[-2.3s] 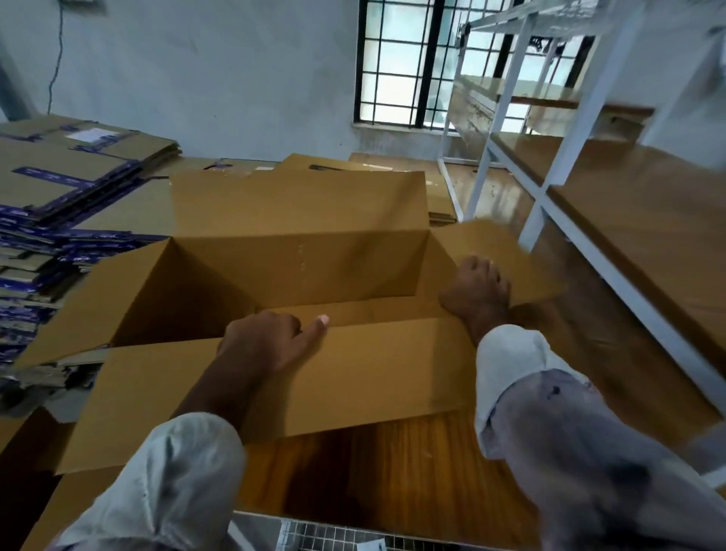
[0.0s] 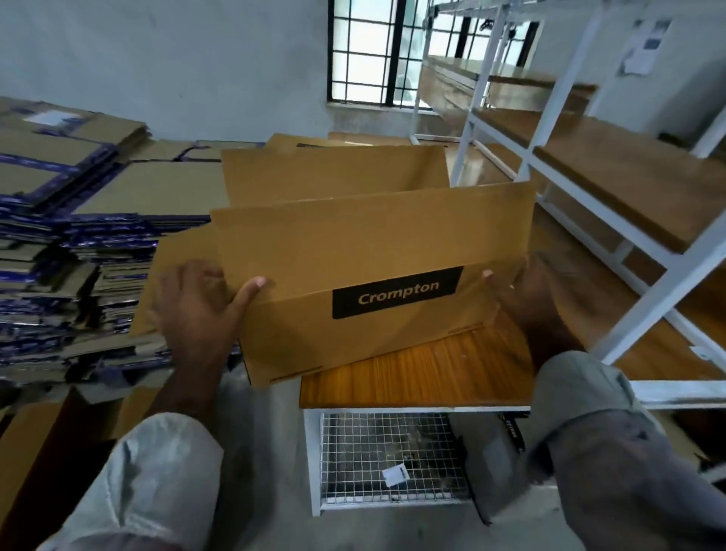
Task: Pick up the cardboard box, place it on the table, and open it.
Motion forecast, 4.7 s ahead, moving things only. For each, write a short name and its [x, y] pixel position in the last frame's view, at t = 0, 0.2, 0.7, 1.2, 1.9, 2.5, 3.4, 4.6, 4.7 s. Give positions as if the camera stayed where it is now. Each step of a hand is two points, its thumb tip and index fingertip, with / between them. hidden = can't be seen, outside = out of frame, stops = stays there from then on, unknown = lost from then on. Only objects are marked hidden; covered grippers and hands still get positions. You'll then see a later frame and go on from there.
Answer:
brown Crompton cardboard box: [369, 273] [369, 266] [389, 254] [389, 230] [383, 257] [390, 268] [372, 265] [396, 268] [399, 265]
left hand: [258, 282]/[220, 281] [244, 302]/[217, 321] [268, 281]/[229, 252] [280, 225]/[245, 197] [267, 216]/[248, 211] [396, 328]/[379, 229] [372, 181]/[347, 185] [365, 221]/[349, 218] [357, 236]/[351, 225]
right hand: [491, 274]/[513, 269] [499, 255]/[507, 273] [499, 249]/[528, 227] [488, 228]/[505, 198] [481, 221]/[493, 208] [487, 229]/[502, 220] [404, 183]/[409, 180] [512, 294]/[541, 276] [480, 280]/[488, 259]

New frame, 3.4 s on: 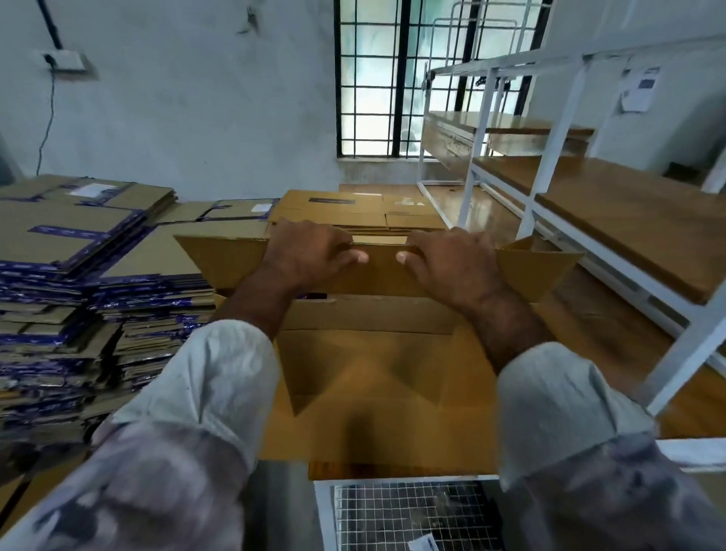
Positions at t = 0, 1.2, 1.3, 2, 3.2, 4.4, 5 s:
brown Crompton cardboard box: [374, 329] [400, 329] [402, 328] [384, 329] [333, 328] [313, 368] [307, 374]
left hand: [369, 248]/[347, 251] [364, 288]/[349, 284] [358, 302]/[352, 289] [289, 329]/[241, 335] [270, 374]/[236, 334] [219, 466]/[239, 427] [213, 430]/[217, 437]
right hand: [401, 249]/[407, 243] [525, 350]/[553, 329] [487, 341]/[494, 317] [386, 307]/[385, 291] [357, 336]/[369, 315] [290, 452]/[322, 405] [325, 444]/[335, 415]

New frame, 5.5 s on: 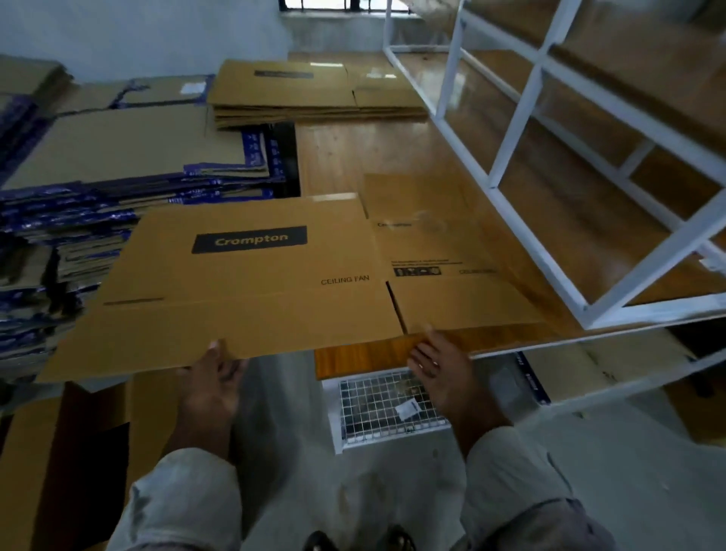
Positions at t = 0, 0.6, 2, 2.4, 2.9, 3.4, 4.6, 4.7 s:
brown Crompton cardboard box: [312, 273] [298, 225] [205, 37] [258, 16] [303, 51] [311, 77] [302, 84] [302, 84]
left hand: [222, 344]/[207, 335] [140, 249]/[119, 251] [106, 25]/[79, 42] [191, 7]/outside [259, 70]/[253, 76] [266, 98]/[263, 110] [244, 97]/[243, 93] [237, 111]/[235, 105]
right hand: [424, 327]/[424, 336] [415, 234]/[432, 217] [288, 37]/[312, 39] [316, 25]/[333, 32] [345, 77]/[348, 82] [345, 100]/[351, 107] [264, 86]/[287, 76] [257, 105]/[282, 92]

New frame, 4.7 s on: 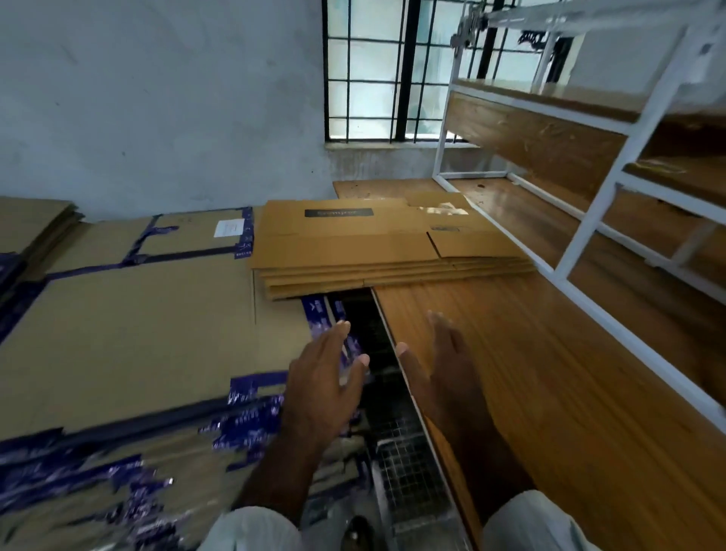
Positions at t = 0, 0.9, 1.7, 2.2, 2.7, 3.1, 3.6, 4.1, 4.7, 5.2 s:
left hand: [364, 356]/[347, 328] outside unknown
right hand: [399, 344]/[430, 311] outside unknown

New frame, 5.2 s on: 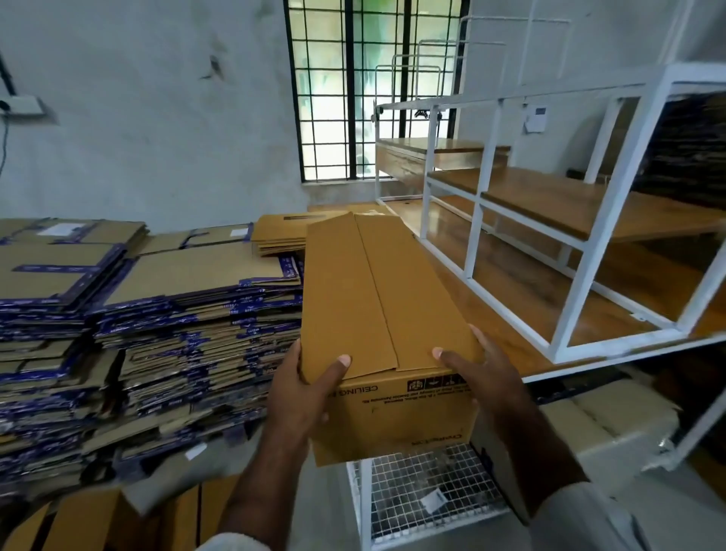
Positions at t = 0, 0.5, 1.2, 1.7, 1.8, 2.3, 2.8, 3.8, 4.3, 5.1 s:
brown Crompton cardboard box: [383, 329] [440, 301] [429, 297] [432, 295] [432, 293] [431, 286] [425, 290] [430, 309] [433, 292] [424, 301]
left hand: [343, 355]/[304, 332] [444, 304]/[400, 294] [435, 302]/[423, 289] [438, 297]/[423, 292] [428, 300]/[423, 290] [384, 299]/[393, 313] [412, 308]/[409, 316] [468, 389]/[461, 388] [444, 353]/[447, 358] [440, 295]/[433, 293]
right hand: [432, 345]/[466, 323] [514, 297]/[521, 286] [493, 291]/[495, 277] [505, 292]/[497, 307] [503, 280]/[498, 282] [427, 282]/[433, 255] [449, 294]/[458, 268] [444, 352]/[433, 324] [450, 328]/[438, 307] [450, 288]/[440, 283]

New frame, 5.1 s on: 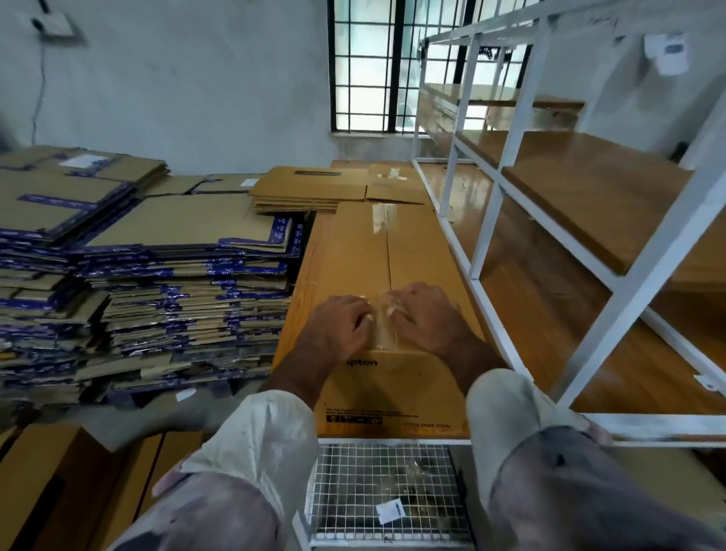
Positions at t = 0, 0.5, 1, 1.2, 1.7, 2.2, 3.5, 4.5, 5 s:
brown Crompton cardboard box: [388, 307] [391, 307] [384, 301] [382, 302] [368, 295] [373, 290] [315, 300] [283, 301] [303, 287]
left hand: [372, 317]/[372, 309] [402, 354]/[371, 304] [399, 343]/[381, 318] [384, 344]/[394, 319] [376, 351]/[383, 319] [376, 366]/[385, 316] [288, 278]/[287, 268] [241, 323]/[236, 279] [276, 247]/[251, 256]
right hand: [389, 309]/[386, 296] [386, 312]/[387, 306] [394, 332]/[398, 309] [399, 361]/[403, 360] [388, 418]/[393, 404] [415, 349]/[427, 343] [278, 340]/[294, 322] [286, 256]/[300, 247] [316, 231]/[326, 224]

